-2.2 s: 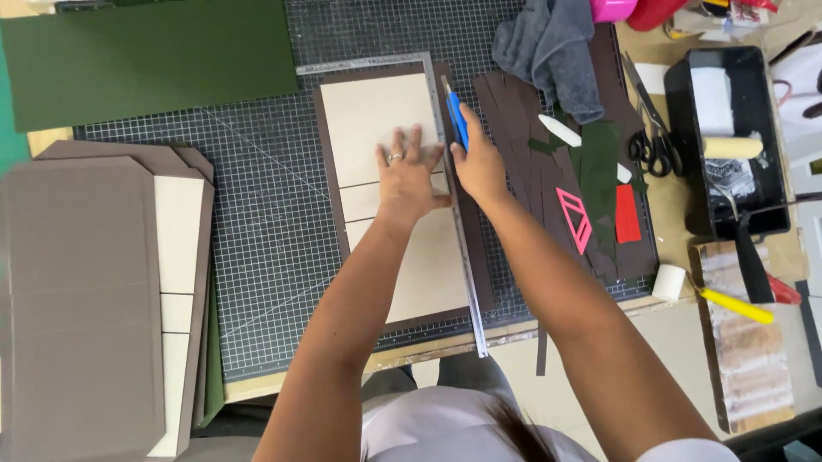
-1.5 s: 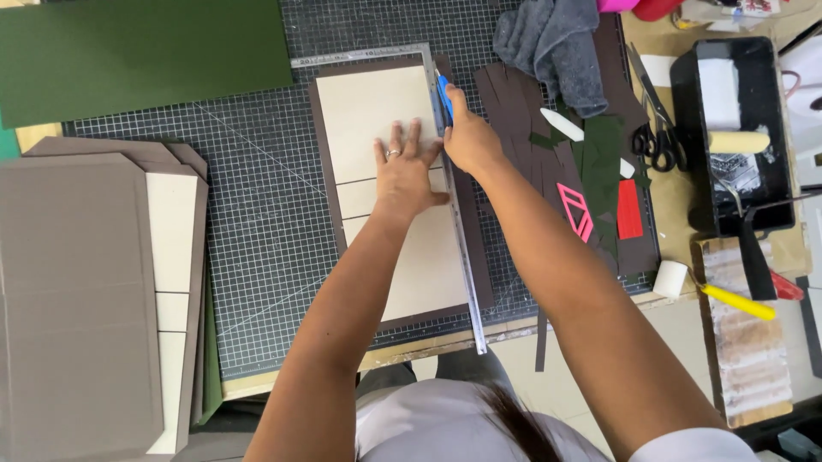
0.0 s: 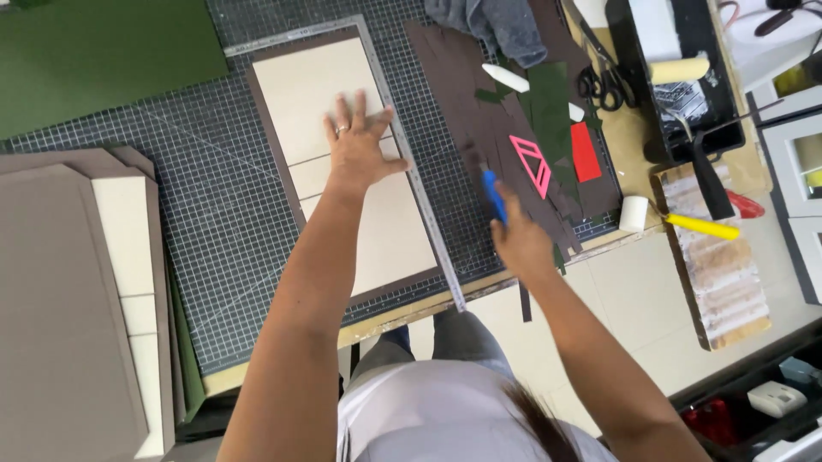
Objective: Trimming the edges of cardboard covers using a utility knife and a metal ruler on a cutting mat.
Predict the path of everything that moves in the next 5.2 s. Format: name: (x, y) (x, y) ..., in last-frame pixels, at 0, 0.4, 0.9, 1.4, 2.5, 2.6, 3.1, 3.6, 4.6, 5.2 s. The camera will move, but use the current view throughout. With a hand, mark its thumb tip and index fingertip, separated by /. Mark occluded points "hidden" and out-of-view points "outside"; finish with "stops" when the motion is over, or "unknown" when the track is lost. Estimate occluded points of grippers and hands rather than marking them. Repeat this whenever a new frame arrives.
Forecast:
blue utility knife: (495, 195) (549, 156) (561, 136) (540, 120) (426, 144) (443, 153) (438, 199) (442, 217) (411, 144) (459, 121)
L-shaped metal ruler: (407, 157) (459, 157) stops
brown cover with cream cardboard panels: (344, 173) (346, 162) (324, 202) (302, 250) (305, 247) (306, 245) (304, 250) (304, 249) (313, 251) (312, 252)
pink corner cutting guide: (532, 164) (532, 149) (532, 161) (530, 140) (406, 169) (408, 167) (407, 171) (406, 171) (402, 171) (433, 160)
left hand: (410, 160)/(392, 101) (450, 161)/(441, 123) (400, 241)/(396, 214) (379, 251)/(377, 242) (413, 180)/(408, 157) (413, 181)/(409, 156) (412, 183)/(408, 157) (413, 182)/(407, 156) (264, 267)/(227, 249) (251, 386)/(235, 391)
right hand: (494, 219)/(501, 180) (540, 176)/(560, 171) (548, 158)/(568, 151) (545, 150)/(557, 134) (419, 170)/(437, 159) (430, 179)/(448, 169) (437, 222)/(438, 180) (451, 246)/(441, 206) (406, 173)/(426, 157) (444, 156)/(458, 144)

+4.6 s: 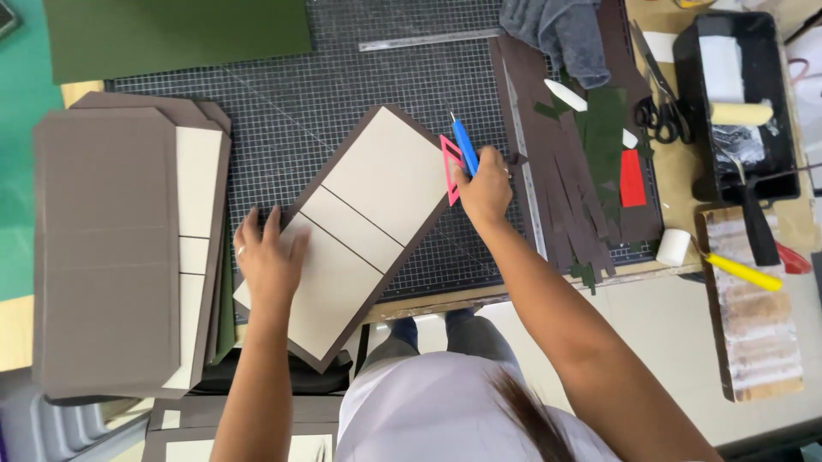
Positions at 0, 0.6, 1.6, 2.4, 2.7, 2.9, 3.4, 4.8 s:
blue utility knife: (464, 145) (515, 129) (497, 175) (448, 145) (457, 142) (447, 154) (473, 202) (566, 233)
brown cover with cream cardboard panels: (352, 231) (354, 229) (302, 208) (317, 189) (316, 192) (311, 192) (304, 194) (303, 197)
pink corner cutting guide: (451, 168) (483, 162) (461, 210) (437, 173) (441, 173) (436, 179) (431, 189) (474, 200)
left hand: (308, 235)/(278, 211) (279, 340)/(261, 343) (414, 265)/(446, 259) (443, 194)/(436, 169) (446, 186)/(439, 160) (443, 192)/(435, 168) (435, 199)/(429, 174) (481, 208)/(479, 182)
right hand: (454, 171)/(475, 159) (494, 160)/(509, 151) (466, 206)/(488, 189) (446, 170)/(460, 152) (453, 169)/(465, 152) (445, 181)/(457, 161) (471, 225)/(476, 183) (551, 255)/(572, 218)

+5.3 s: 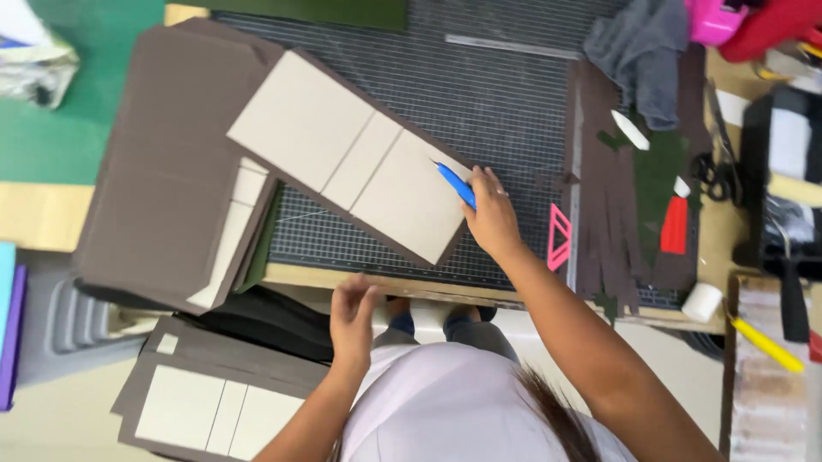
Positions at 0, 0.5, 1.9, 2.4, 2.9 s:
blue utility knife: (456, 184) (441, 262) hidden hidden (663, 220)
brown cover with cream cardboard panels: (358, 159) (315, 176) (213, 231) stops
brown cover with cream cardboard panels: (229, 415) (229, 415) (211, 424) (198, 440) (168, 460)
left hand: (379, 289)/(366, 277) (295, 283)/(283, 296) (304, 439)/(319, 456) outside outside
right hand: (464, 204)/(468, 183) (432, 283)/(440, 261) unknown

